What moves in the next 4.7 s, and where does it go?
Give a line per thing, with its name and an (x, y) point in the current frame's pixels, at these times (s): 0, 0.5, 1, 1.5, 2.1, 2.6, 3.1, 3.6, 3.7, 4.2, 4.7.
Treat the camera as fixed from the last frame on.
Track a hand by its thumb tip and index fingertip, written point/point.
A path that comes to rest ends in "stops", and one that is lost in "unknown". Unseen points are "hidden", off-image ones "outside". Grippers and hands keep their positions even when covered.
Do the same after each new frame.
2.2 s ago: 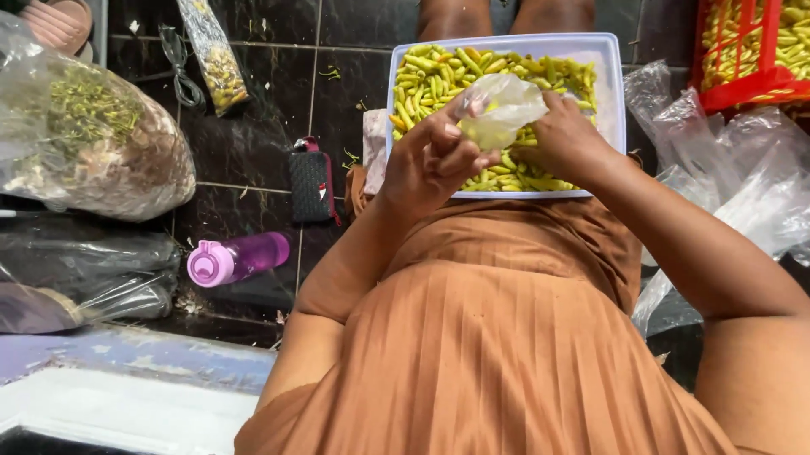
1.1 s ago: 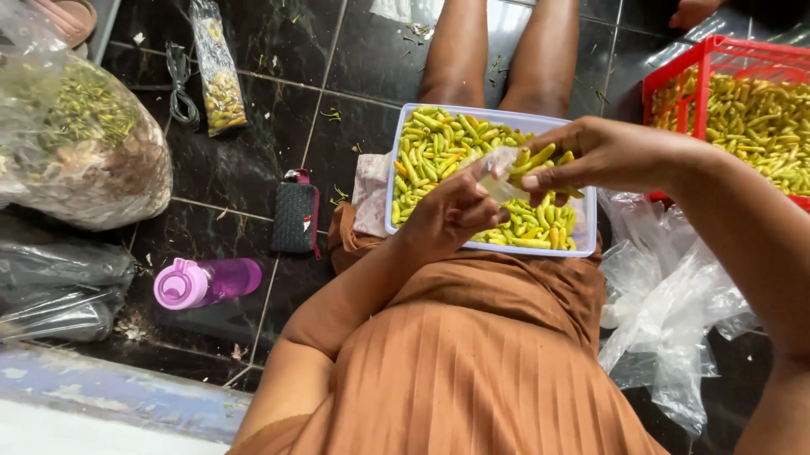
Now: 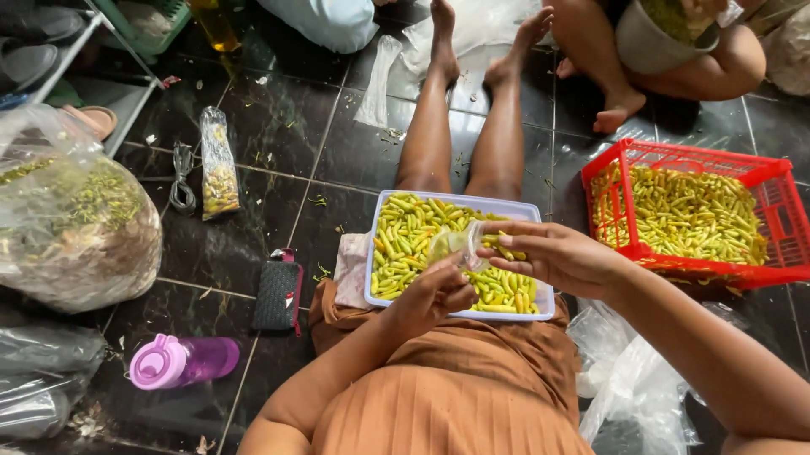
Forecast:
small clear plastic bag: (456, 246) (458, 253) (459, 257) (461, 251) (459, 248) (447, 246) (450, 242) (460, 237) (458, 242) (462, 242) (456, 229)
handful of green chilies: hidden hidden hidden (492, 277) (516, 246) (483, 242) (479, 241) hidden hidden hidden hidden
left hand: (465, 280)/(491, 253) (465, 285)/(454, 282) (452, 294)/(442, 287) (443, 279)/(443, 274) (444, 271)/(430, 274) (446, 268)/(428, 270) (450, 267)/(437, 268) (448, 263)/(473, 245) (443, 262)/(467, 241) (421, 253)/(434, 232) (417, 247)/(429, 226)
right hand: (505, 241)/(479, 226) (511, 263)/(476, 229) (498, 255)/(463, 227) (484, 287)/(491, 281) (514, 265)/(495, 249) (484, 243)/(463, 240) (488, 245)/(457, 221) (484, 252)/(457, 210) (476, 252)/(451, 220) (479, 217)/(472, 215) (485, 195)/(478, 198)

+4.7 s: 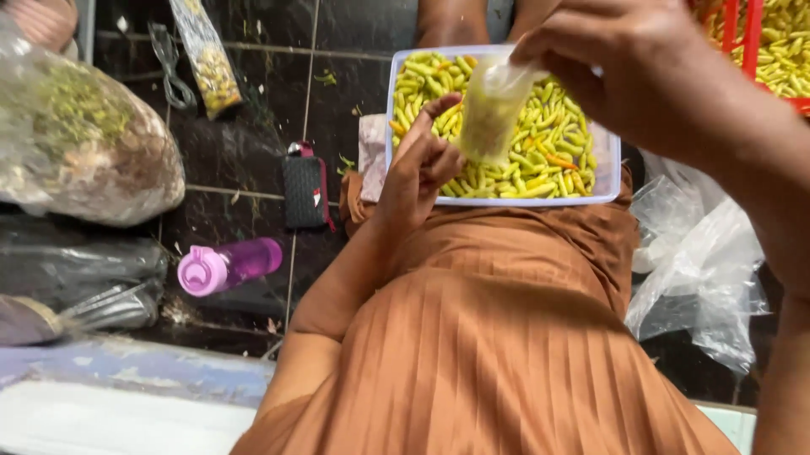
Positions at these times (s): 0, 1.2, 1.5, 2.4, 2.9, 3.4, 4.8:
small clear plastic bag: (492, 110) (494, 157) (514, 137) (524, 164) (495, 139) (528, 177) (538, 146)
left hand: (443, 138)/(457, 105) (482, 196)/(482, 204) (471, 194)/(483, 196) (490, 196)/(502, 199) (475, 209)/(469, 209) (490, 216)/(484, 221) (553, 208)/(553, 196)
right hand: (536, 49)/(525, 56) (512, 122)/(509, 119) (564, 72)/(563, 56) (546, 138)/(551, 114) (718, 243)/(656, 224) (558, 232)/(566, 242) (587, 144)/(563, 154)

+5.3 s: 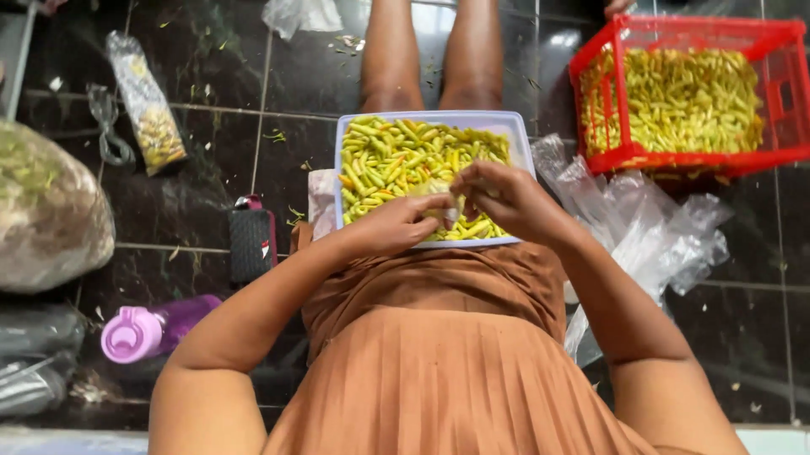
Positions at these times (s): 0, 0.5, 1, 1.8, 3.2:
small clear plastic bag: (439, 202) (441, 205) (456, 200) (438, 197) (458, 207)
left hand: (435, 218)/(460, 205) (448, 211)/(468, 199) (454, 237)/(474, 217) (446, 224)/(449, 231) (455, 206)/(453, 230)
right hand: (465, 191)/(453, 188) (449, 228)/(457, 208) (470, 224)/(487, 215) (452, 205)/(476, 172) (461, 224)/(502, 196)

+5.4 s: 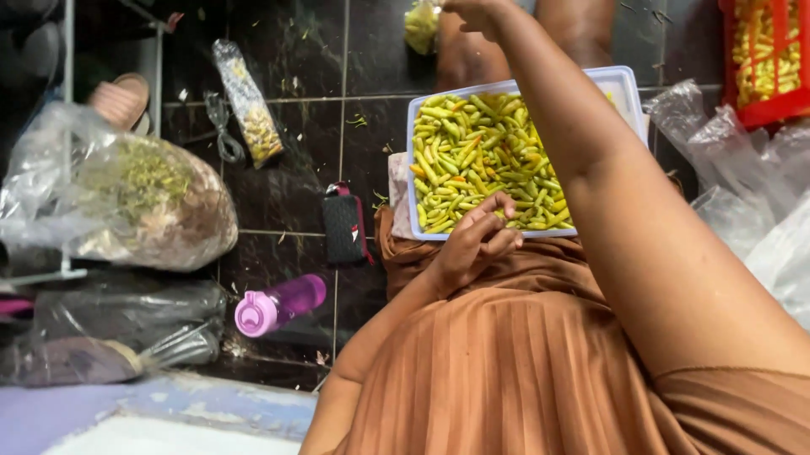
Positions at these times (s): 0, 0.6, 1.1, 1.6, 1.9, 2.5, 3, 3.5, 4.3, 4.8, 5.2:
small clear plastic bag: hidden (727, 156) (697, 143) (543, 182) (524, 206) (552, 226) (629, 28) (502, 116) (474, 139) (459, 158) (477, 171)
left hand: (507, 213)/(511, 217) (525, 213)/(528, 216) (533, 212)/(542, 213) (509, 204)/(533, 200) (515, 217)/(530, 217) (520, 226)/(530, 219) (552, 249)/(565, 242) (530, 219)/(521, 189) (497, 199)/(494, 189) (505, 212)/(500, 209) (501, 222)/(516, 217)

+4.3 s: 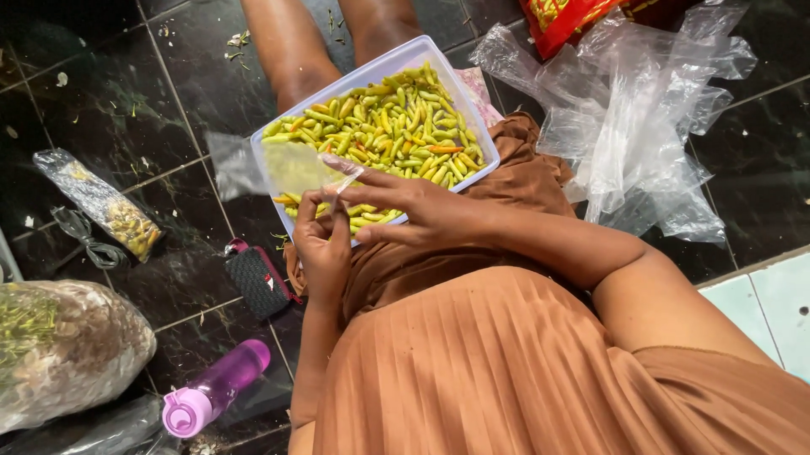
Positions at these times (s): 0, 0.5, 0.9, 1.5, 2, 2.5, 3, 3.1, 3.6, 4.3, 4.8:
small clear plastic bag: (281, 168) (288, 187) (308, 193) (272, 174) (287, 216) (285, 211) (280, 210) (281, 209) (294, 215) (290, 224) (305, 208)
handful of green chilies: hidden hidden hidden hidden hidden (387, 175) (371, 135) (361, 141) (354, 142) stops
left hand: (344, 208)/(338, 201) (357, 217)/(351, 216) (350, 230)/(362, 219) (337, 210)/(348, 182) (330, 197)/(338, 188) (331, 193)/(341, 207) (341, 190)/(344, 194) (349, 192)/(352, 180) (348, 193)/(357, 183) (352, 198)/(352, 176) (353, 199)/(362, 167)
right hand: (357, 233)/(327, 189) (359, 172)/(354, 144) (374, 133)/(373, 157) (345, 204)/(336, 204) (351, 143)/(332, 136) (386, 199)/(365, 168) (357, 147)/(347, 140) (348, 150)/(337, 144) (348, 159)/(335, 150) (357, 171)/(329, 151) (360, 162)/(322, 130)

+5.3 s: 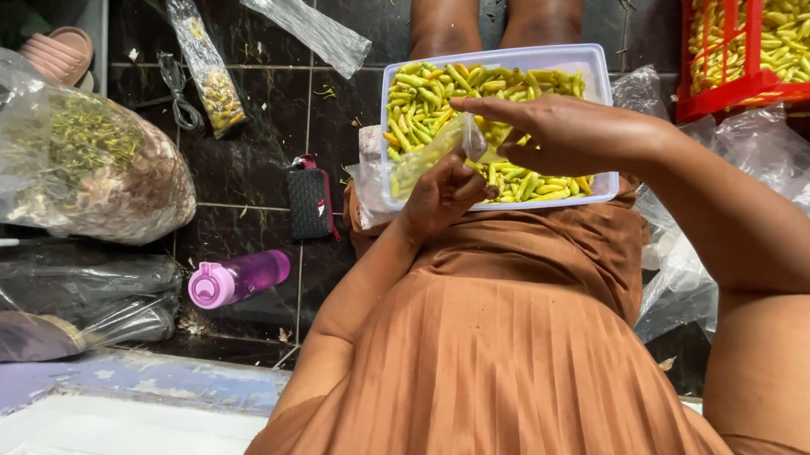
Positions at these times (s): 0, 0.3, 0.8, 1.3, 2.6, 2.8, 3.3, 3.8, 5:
small clear plastic bag: (418, 162) (431, 146) (432, 150) (425, 156) (437, 149) (432, 149) (430, 152) (422, 153) (411, 155)
handful of green chilies: hidden hidden hidden (555, 120) (500, 122) (500, 113) hidden hidden hidden
handful of green chilies: hidden hidden hidden hidden hidden hidden (525, 153) (517, 116) (481, 124)
left hand: (468, 168)/(488, 141) (462, 166)/(477, 146) (452, 160)/(434, 178) (454, 166)/(429, 181) (460, 160)/(487, 134) (456, 162)/(463, 154) stops
right hand: (508, 145)/(456, 92) (494, 131)/(458, 87) (521, 165)/(534, 122) (533, 130)/(527, 119) (511, 113)/(471, 82) (506, 75)/(492, 60) (518, 169)/(510, 139) (513, 131)/(494, 99) (499, 136)/(476, 126)

